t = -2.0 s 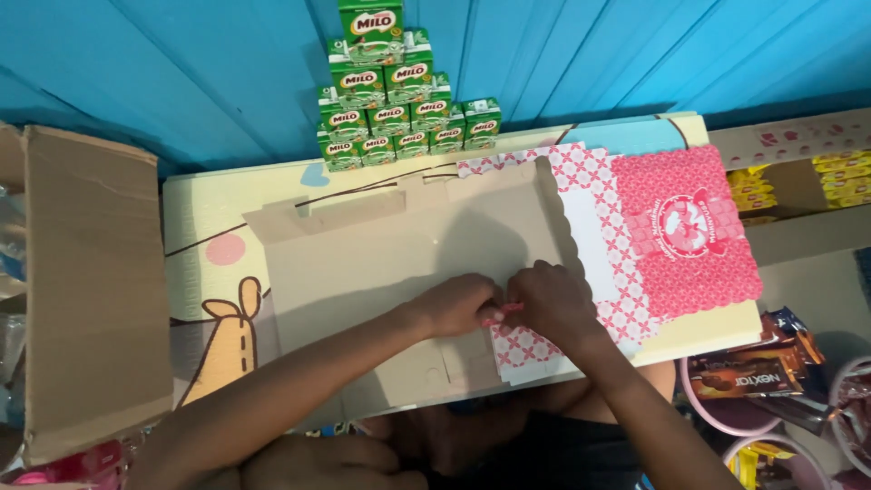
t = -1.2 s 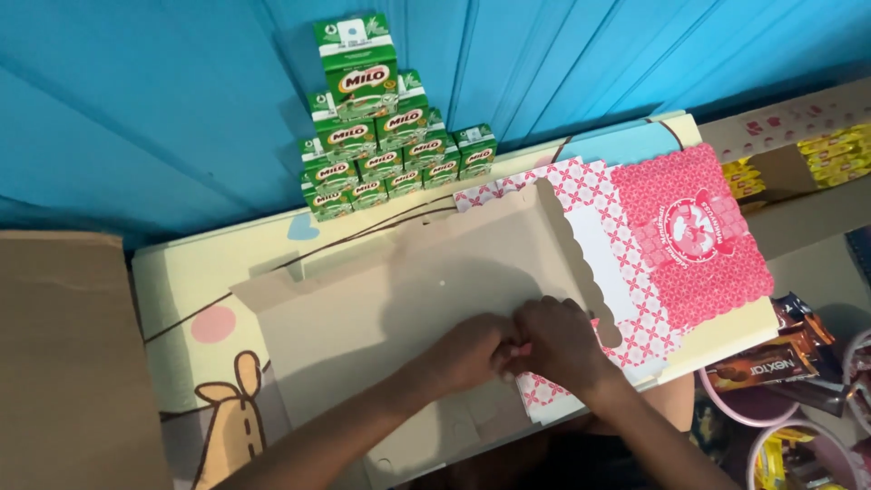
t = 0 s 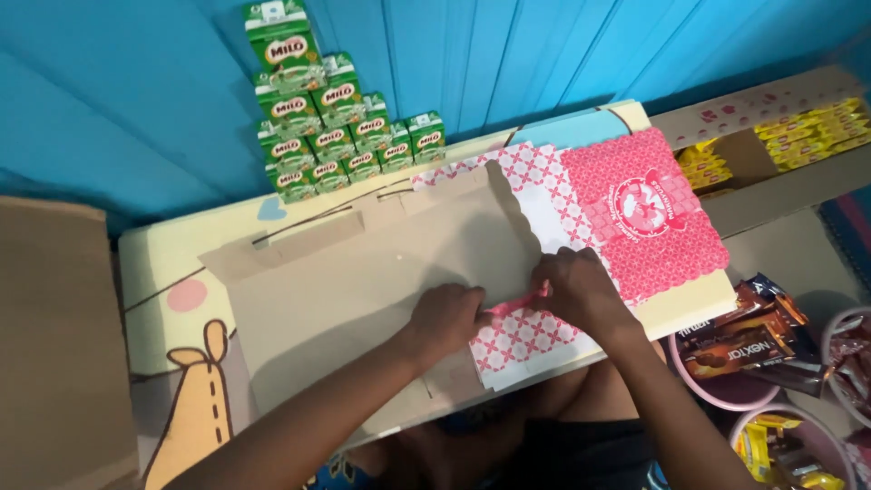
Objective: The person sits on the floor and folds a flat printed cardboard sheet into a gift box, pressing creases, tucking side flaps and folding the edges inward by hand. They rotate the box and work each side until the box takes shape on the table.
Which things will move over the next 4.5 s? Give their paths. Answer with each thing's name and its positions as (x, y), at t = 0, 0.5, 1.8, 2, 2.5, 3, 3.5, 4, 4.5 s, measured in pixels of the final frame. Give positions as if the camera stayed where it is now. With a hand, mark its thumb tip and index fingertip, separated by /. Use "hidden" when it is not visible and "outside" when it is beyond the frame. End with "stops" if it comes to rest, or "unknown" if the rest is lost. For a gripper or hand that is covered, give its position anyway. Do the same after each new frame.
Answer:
left hand: (492, 320)/(471, 313) (489, 320)/(474, 309) (494, 345)/(468, 315) (491, 345)/(467, 313) (488, 345)/(467, 310) (489, 346)/(465, 311) (488, 336)/(465, 312) (479, 316)/(467, 314) (462, 318)/(453, 323)
right hand: (531, 308)/(539, 294) (544, 297)/(542, 291) (552, 318)/(539, 317) (548, 315)/(540, 319) (545, 320)/(538, 319) (552, 341)/(558, 304) (542, 301)/(542, 304) (532, 293)/(532, 296) (516, 308)/(519, 294)

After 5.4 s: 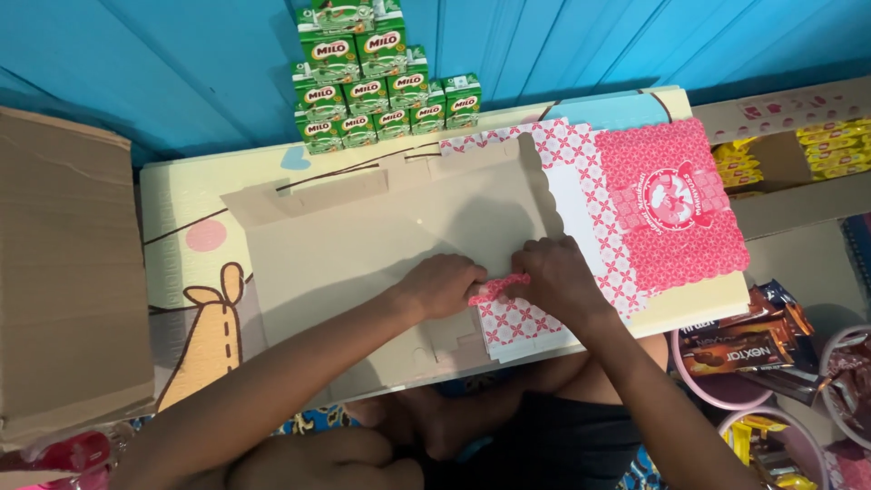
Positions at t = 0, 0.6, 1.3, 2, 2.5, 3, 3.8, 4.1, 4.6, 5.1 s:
flat cardboard gift box sheet with pink printed side: (401, 255) (403, 255) (402, 257) (399, 258) (394, 260) (392, 262) (397, 257) (445, 265) (440, 259) (439, 257)
left hand: (476, 285)/(473, 292) (477, 290)/(472, 292) (473, 293)/(467, 291) (475, 286)/(468, 291) (474, 287)/(468, 291) (473, 289)/(464, 291) (496, 293)/(487, 287) (542, 323)/(552, 302) (557, 263)/(590, 252) (553, 269)/(585, 258)
right hand: (504, 297)/(519, 278) (486, 307)/(502, 283) (471, 311)/(493, 284) (501, 294)/(518, 278) (523, 289)/(538, 270) (541, 287)/(551, 259) (576, 251)/(582, 237) (608, 275)/(616, 273) (555, 338)/(591, 289) (548, 332)/(579, 273)

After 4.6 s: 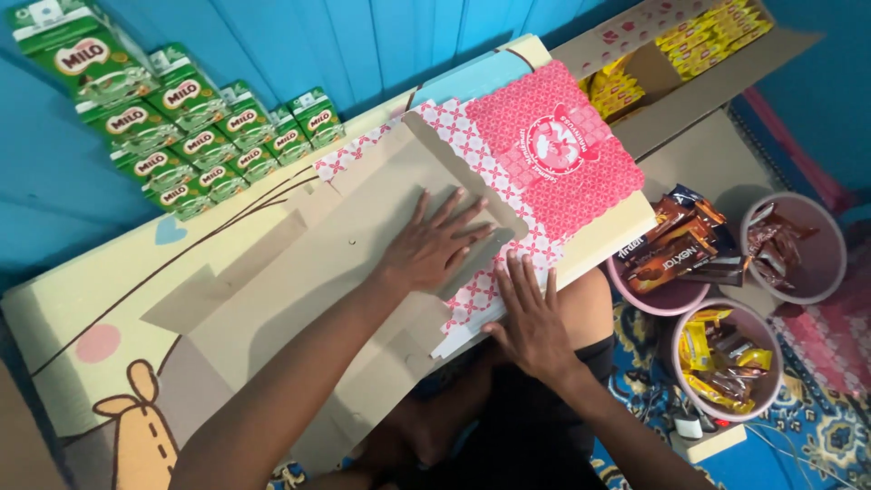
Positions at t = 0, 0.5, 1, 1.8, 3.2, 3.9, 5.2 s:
flat cardboard gift box sheet with pink printed side: (343, 286) (343, 283) (342, 286) (342, 285) (332, 286) (334, 289) (432, 334)
left hand: (462, 248)/(490, 226) (461, 255)/(489, 233) (460, 256)/(488, 230) (441, 269)/(471, 241) (421, 281)/(441, 244) (419, 286)/(444, 249) (455, 259)/(447, 218)
right hand: (479, 323)/(497, 265) (470, 320)/(484, 251) (463, 319)/(478, 250) (471, 328)/(487, 264) (445, 358)/(458, 290) (431, 347)/(441, 278) (490, 242)/(500, 235)

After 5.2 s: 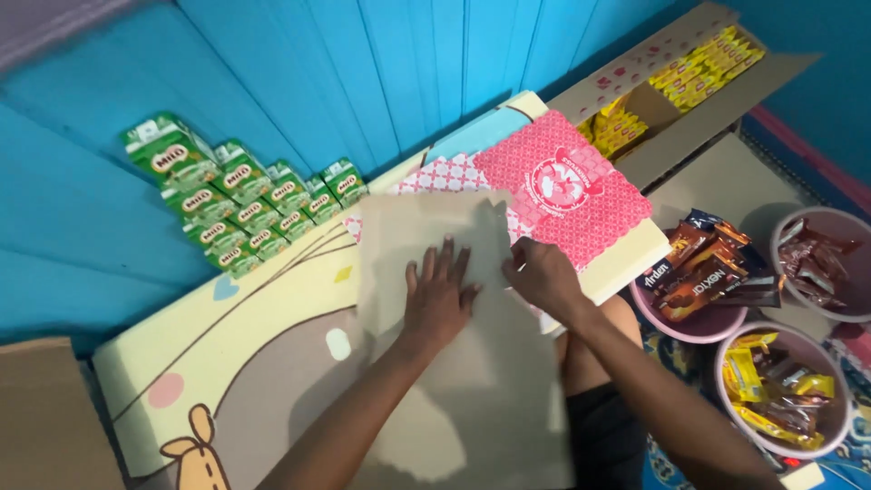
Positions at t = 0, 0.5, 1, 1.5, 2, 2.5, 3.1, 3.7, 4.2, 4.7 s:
flat cardboard gift box sheet with pink printed side: (463, 361) (513, 309) (476, 305) (474, 302) (473, 297) (474, 301) (475, 298) (471, 298) stops
left hand: (477, 286)/(466, 251) (454, 343)/(435, 310) (380, 333)/(370, 305) (372, 283)/(384, 262) (383, 299)/(392, 297) (372, 298)/(383, 293) (372, 302)/(378, 296) (356, 296)/(361, 296) (348, 297)/(355, 294) (349, 301)/(352, 298)
right hand: (509, 270)/(517, 263) (456, 240)/(444, 240) (399, 291)/(390, 262) (395, 345)/(403, 290) (392, 343)/(399, 290) (396, 340)/(390, 296) (393, 335)/(383, 296) (398, 336)/(373, 302) (397, 335)/(372, 303) (394, 339)/(362, 309)

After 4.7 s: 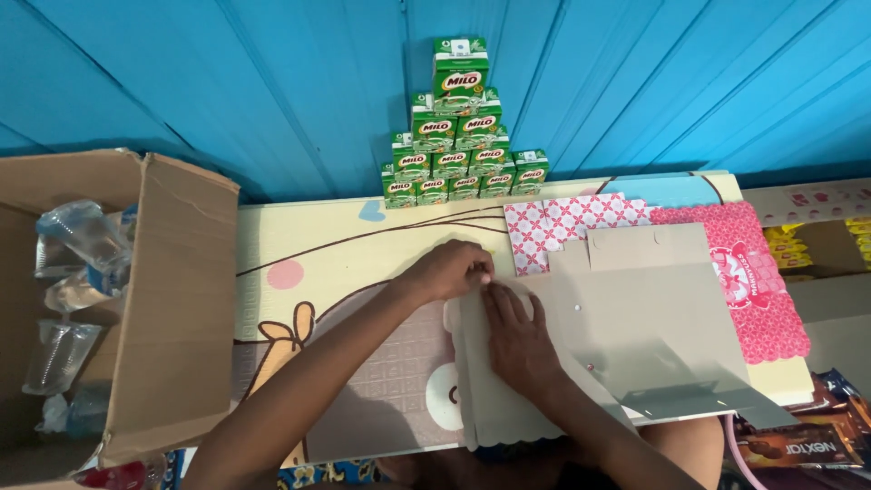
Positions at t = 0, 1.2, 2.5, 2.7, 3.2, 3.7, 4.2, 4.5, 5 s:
left hand: (483, 278)/(485, 278) (475, 276)/(477, 275) (494, 280)/(495, 283) (498, 279)/(498, 282) (515, 281)/(514, 283) (531, 283)/(527, 282) (539, 282)/(535, 281) (534, 288)/(533, 284) (516, 335)/(522, 324)
right hand: (499, 333)/(482, 291) (482, 331)/(462, 297) (514, 326)/(502, 292) (515, 328)/(505, 292) (518, 324)/(522, 291) (521, 325)/(528, 289) (535, 322)/(544, 290) (549, 325)/(550, 298) (527, 280)/(522, 273)

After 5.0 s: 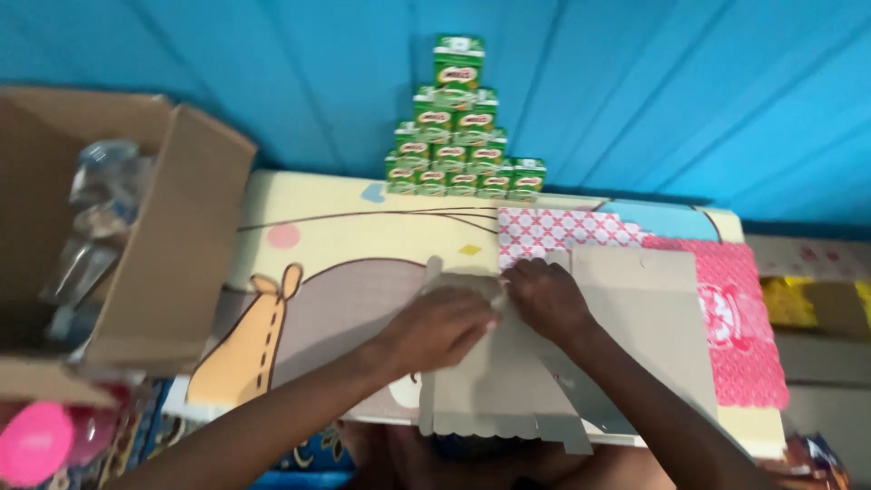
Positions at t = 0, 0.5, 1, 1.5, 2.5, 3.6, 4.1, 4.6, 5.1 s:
flat cardboard gift box sheet with pink printed side: (569, 347) (568, 352) (589, 373) (598, 442) (551, 375) (542, 372) (531, 361) stops
left hand: (484, 330)/(492, 321) outside (391, 447)/(361, 461) (464, 481)/(428, 472) outside/(444, 469) (515, 369)/(498, 328) (509, 363)/(492, 319) (484, 358)/(463, 317) (481, 356)/(462, 315)
right hand: (513, 287)/(510, 279) (516, 286)/(518, 277) (523, 309)/(535, 296) (549, 368)/(557, 346) (509, 306)/(499, 292) (504, 307)/(495, 296) (485, 305)/(485, 300) (470, 312)/(463, 305) (468, 312)/(463, 306)

